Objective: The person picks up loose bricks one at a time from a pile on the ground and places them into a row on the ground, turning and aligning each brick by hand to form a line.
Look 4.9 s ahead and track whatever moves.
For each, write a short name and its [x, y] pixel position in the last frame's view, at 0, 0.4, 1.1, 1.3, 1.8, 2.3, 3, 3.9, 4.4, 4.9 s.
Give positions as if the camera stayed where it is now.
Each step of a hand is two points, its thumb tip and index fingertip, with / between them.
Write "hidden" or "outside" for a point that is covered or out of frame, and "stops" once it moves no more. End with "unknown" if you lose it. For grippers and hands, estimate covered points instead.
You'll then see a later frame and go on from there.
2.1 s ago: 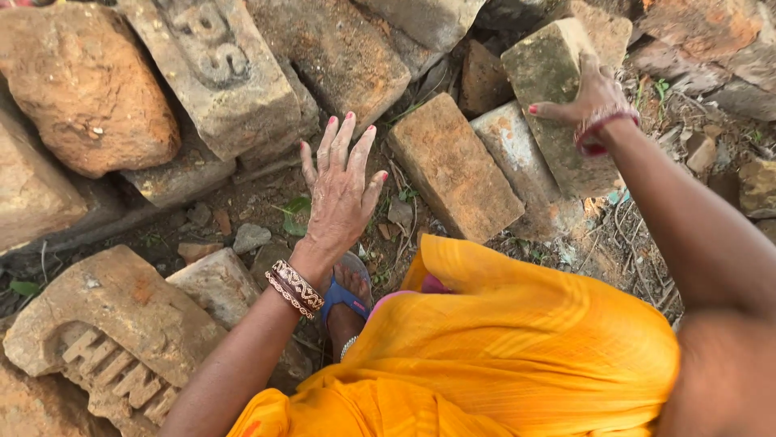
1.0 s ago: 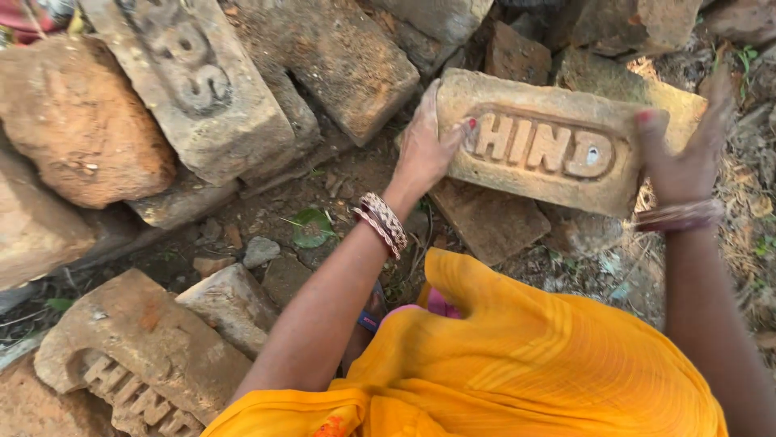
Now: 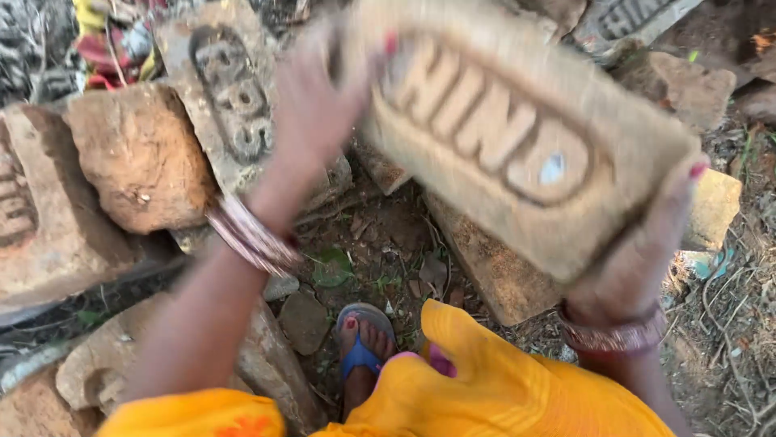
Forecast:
tan HIND brick with white spot: [509, 134] [356, 86] [359, 93] stops
whitish grey RPS brick: [566, 297] [566, 297] [578, 207] [576, 200] [566, 226] [637, 303] outside [497, 60] stops
plain orange-brown brick: [497, 267] [497, 267] [497, 267] [497, 267] [497, 267] [497, 267] [497, 267] [488, 215] [486, 230] [455, 273]
left hand: [375, 52]/[350, 43] [385, 99]/[345, 39] [516, 255]/[497, 216] [510, 262]/[491, 226] [476, 282]/[464, 254] [458, 293]/[448, 261] [412, 243]/[400, 220] [459, 241]/[433, 226] [483, 256]/[447, 241] [473, 338]/[420, 211]
right hand: [686, 152]/[613, 116] [473, 182]/[514, 137] [567, 219]/[616, 184] [555, 236]/[614, 173] [559, 241]/[609, 186] [613, 269]/[685, 204] outside [518, 204]/[538, 199] [505, 257]/[511, 237] [537, 266]/[553, 173]

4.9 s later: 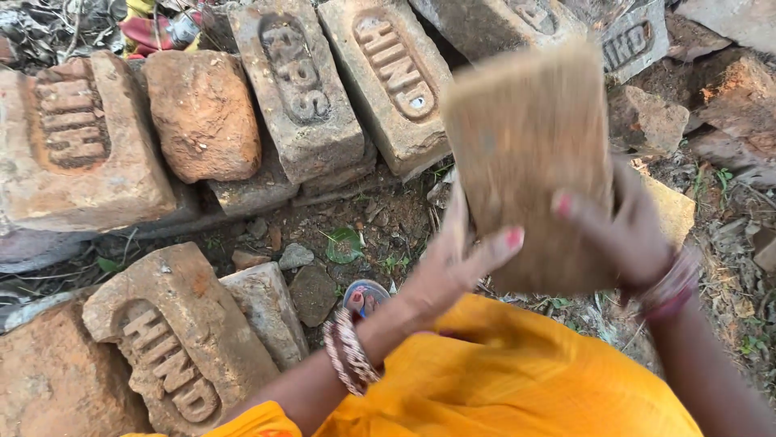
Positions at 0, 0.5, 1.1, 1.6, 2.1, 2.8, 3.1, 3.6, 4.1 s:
plain orange-brown brick: [533, 168] [434, 28] [433, 1] stops
mossy yellow-green brick: [664, 206] [664, 206] [664, 206] [634, 149] [635, 158] [501, 247] [413, 237] [267, 14] [305, 14]
left hand: [519, 238]/[462, 163] [456, 110]/[397, 56] [489, 167]/[438, 117] [491, 212]/[454, 168] [485, 232]/[447, 192] [463, 251]/[425, 232] [410, 202]/[384, 183] [358, 84]/[278, 46] [341, 77]/[260, 44]
right hand: [557, 206]/[569, 148] [439, 52]/[474, 2] [633, 154]/[653, 161] [617, 154]/[624, 173] [579, 221]/[628, 154] [540, 269]/[581, 231] [463, 239]/[488, 156] [345, 39]/outside [636, 6]/outside

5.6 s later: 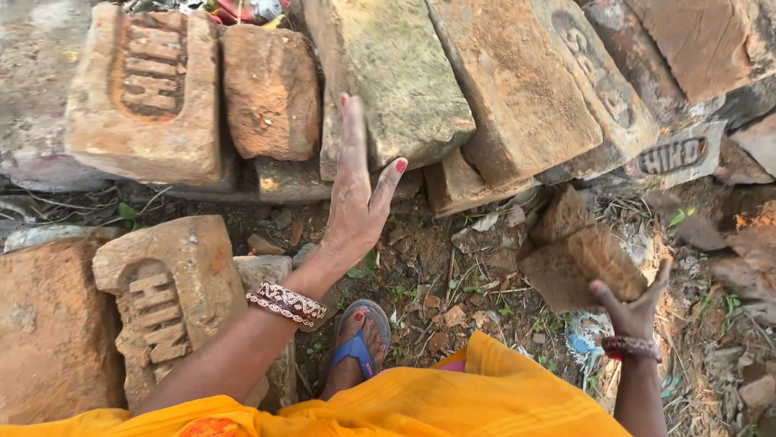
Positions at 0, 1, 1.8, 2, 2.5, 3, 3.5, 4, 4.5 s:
broken tan brick chunk: [584, 267] [655, 82] outside [493, 5] stops
broken brick stamped HIN: [148, 95] [148, 95] [148, 95] [148, 95] [126, 78] [139, 89] [113, 28] stops
chipped brown HIND brick: [170, 310] [170, 310] [170, 310] [170, 310] [170, 310] [170, 310] [184, 313] [175, 322] [181, 286]
left hand: [402, 159]/[343, 102] [549, 207]/[502, 83] [392, 50]/outside outside [62, 27]/[83, 22] [33, 46]/[48, 69] [78, 156]/[110, 180] [130, 200]/[166, 200] [199, 249]/[157, 147]
right hand: [592, 280]/[669, 258] [731, 5]/outside outside [285, 23]/outside [148, 151]/[224, 101] [148, 209]/[224, 124] [166, 266]/[223, 215] [167, 281]/[225, 213] [186, 259]/[231, 148]

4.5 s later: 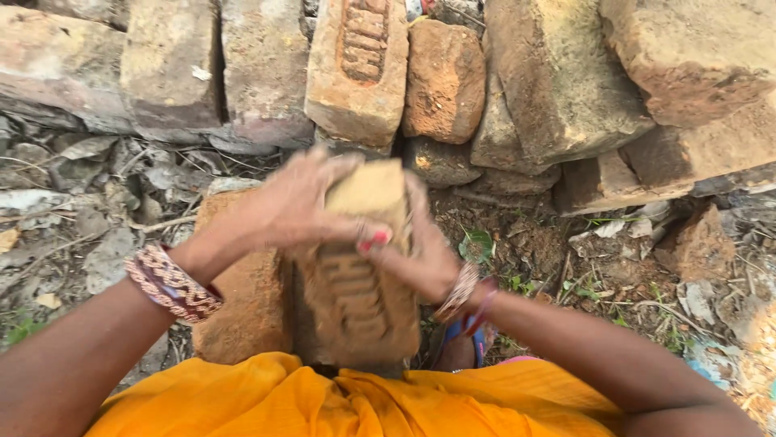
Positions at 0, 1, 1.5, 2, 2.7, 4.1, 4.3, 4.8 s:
chipped brown HIND brick: [354, 267] [464, 85] [477, 72] [483, 100] stops
smooth orange brick: [240, 291] [240, 291] [240, 291] [240, 291] [245, 307] [272, 283] [268, 293] [275, 304]
left hand: [377, 241]/[352, 159] [443, 48]/[395, 1] [448, 17]/[443, 19] [243, 121]/[229, 106] [228, 246]/[208, 240] [222, 324]/[230, 327] [220, 331]/[235, 330] [237, 341]/[240, 333]
right hand: [367, 246]/[407, 167] [458, 133]/[459, 86] [454, 106]/[460, 72] [291, 239]/[305, 193] [251, 243]/[279, 217] [258, 355]/[325, 328] [259, 366]/[313, 344] [271, 360]/[285, 364]

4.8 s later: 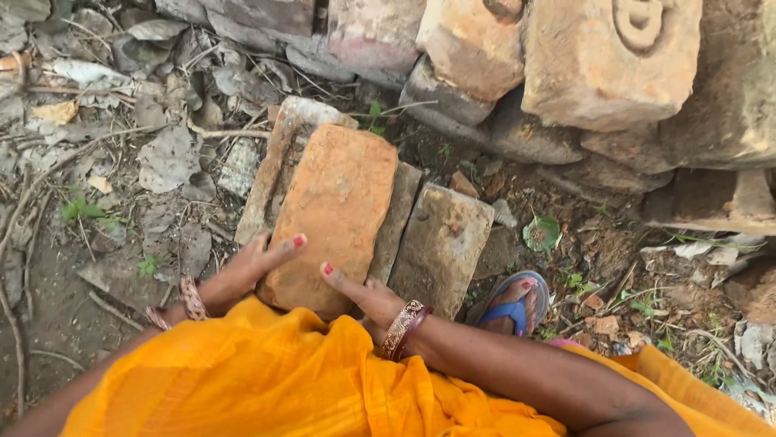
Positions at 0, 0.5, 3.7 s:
smooth orange brick: [331, 218] [330, 205] [406, 17]
grey brick with whitish end: [440, 249] [440, 249] [456, 262]
left hand: [296, 242]/[290, 238] [299, 247]/[283, 219] unknown
right hand: [333, 269]/[329, 280] [336, 292]/[345, 267] [445, 224]/[455, 184]

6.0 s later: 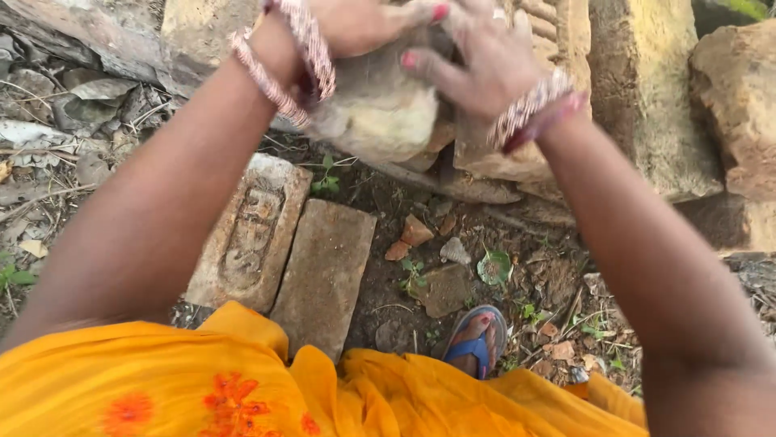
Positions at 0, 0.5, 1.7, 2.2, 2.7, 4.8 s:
plain grey-brown brick: [323, 279] [323, 279] [300, 268] [307, 279] [320, 289] [564, 98]
left hand: [432, 14]/[428, 17] outside/[329, 8] unknown
right hand: [405, 58]/[419, 34] [325, 202]/[373, 91] [312, 211]/[325, 190] [325, 220]/[332, 195] [351, 254]/[357, 218] unknown

